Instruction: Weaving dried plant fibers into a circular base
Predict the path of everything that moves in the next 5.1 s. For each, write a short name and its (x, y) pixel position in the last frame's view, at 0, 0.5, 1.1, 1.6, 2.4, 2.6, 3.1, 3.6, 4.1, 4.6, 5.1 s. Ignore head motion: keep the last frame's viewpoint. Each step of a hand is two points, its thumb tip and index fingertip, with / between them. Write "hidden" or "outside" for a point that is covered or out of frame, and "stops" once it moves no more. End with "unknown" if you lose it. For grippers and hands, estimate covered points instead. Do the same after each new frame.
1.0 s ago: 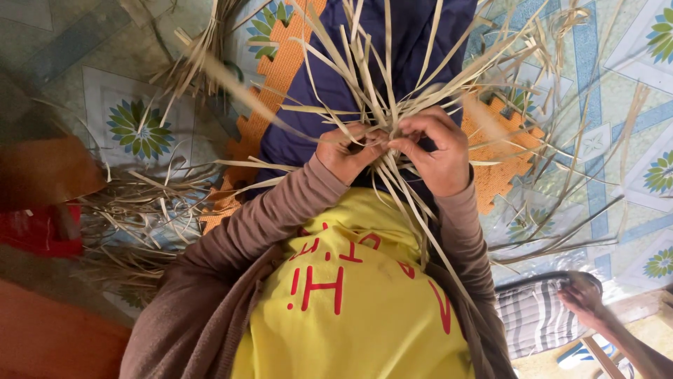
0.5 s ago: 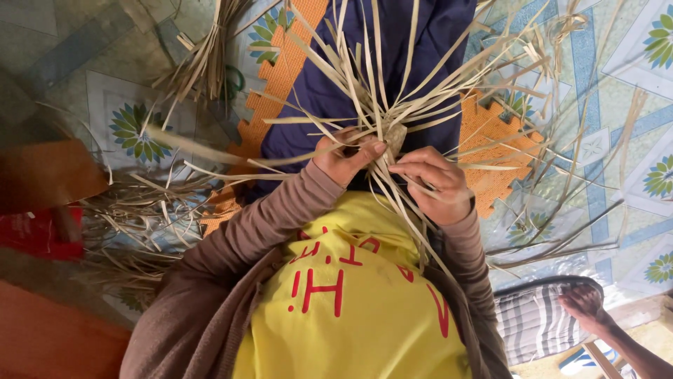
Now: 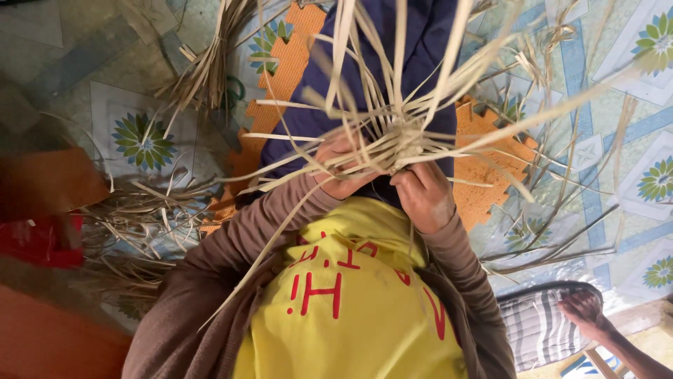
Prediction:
woven straw base with loose strands: (400, 139) (396, 132) (390, 125) (394, 114) (384, 142) (385, 144) (389, 148) (387, 150) (385, 146) (392, 123) (393, 116)
left hand: (380, 169)/(378, 158) (380, 159)/(380, 152) (374, 134)/(380, 129) (382, 127)/(386, 131) (368, 170)/(363, 164) (369, 176)/(367, 170) (377, 161)/(375, 164) (359, 175)/(358, 168) (375, 177)/(372, 156) (395, 146)/(388, 146) (387, 129)/(391, 130)
right hand: (390, 167)/(393, 179) (393, 166)/(392, 177) (388, 166)/(380, 177) (395, 147)/(404, 142) (400, 152)/(396, 150) (393, 172)/(393, 165) (389, 179)/(394, 168) (390, 182)/(394, 165) (397, 167)/(404, 156) (429, 138)/(426, 130) (399, 137)/(405, 121)

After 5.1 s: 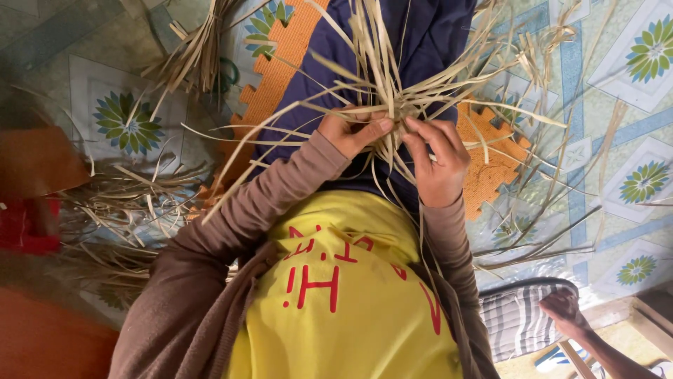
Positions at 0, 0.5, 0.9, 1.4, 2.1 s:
left hand: (390, 124)/(393, 125) (390, 118)/(389, 115) (387, 134)/(387, 133) (383, 131)/(375, 141) (386, 135)/(378, 130)
right hand: (403, 133)/(410, 117) (374, 165)/(400, 118) (392, 135)/(394, 126) (394, 185)/(410, 173) (383, 139)/(391, 123)

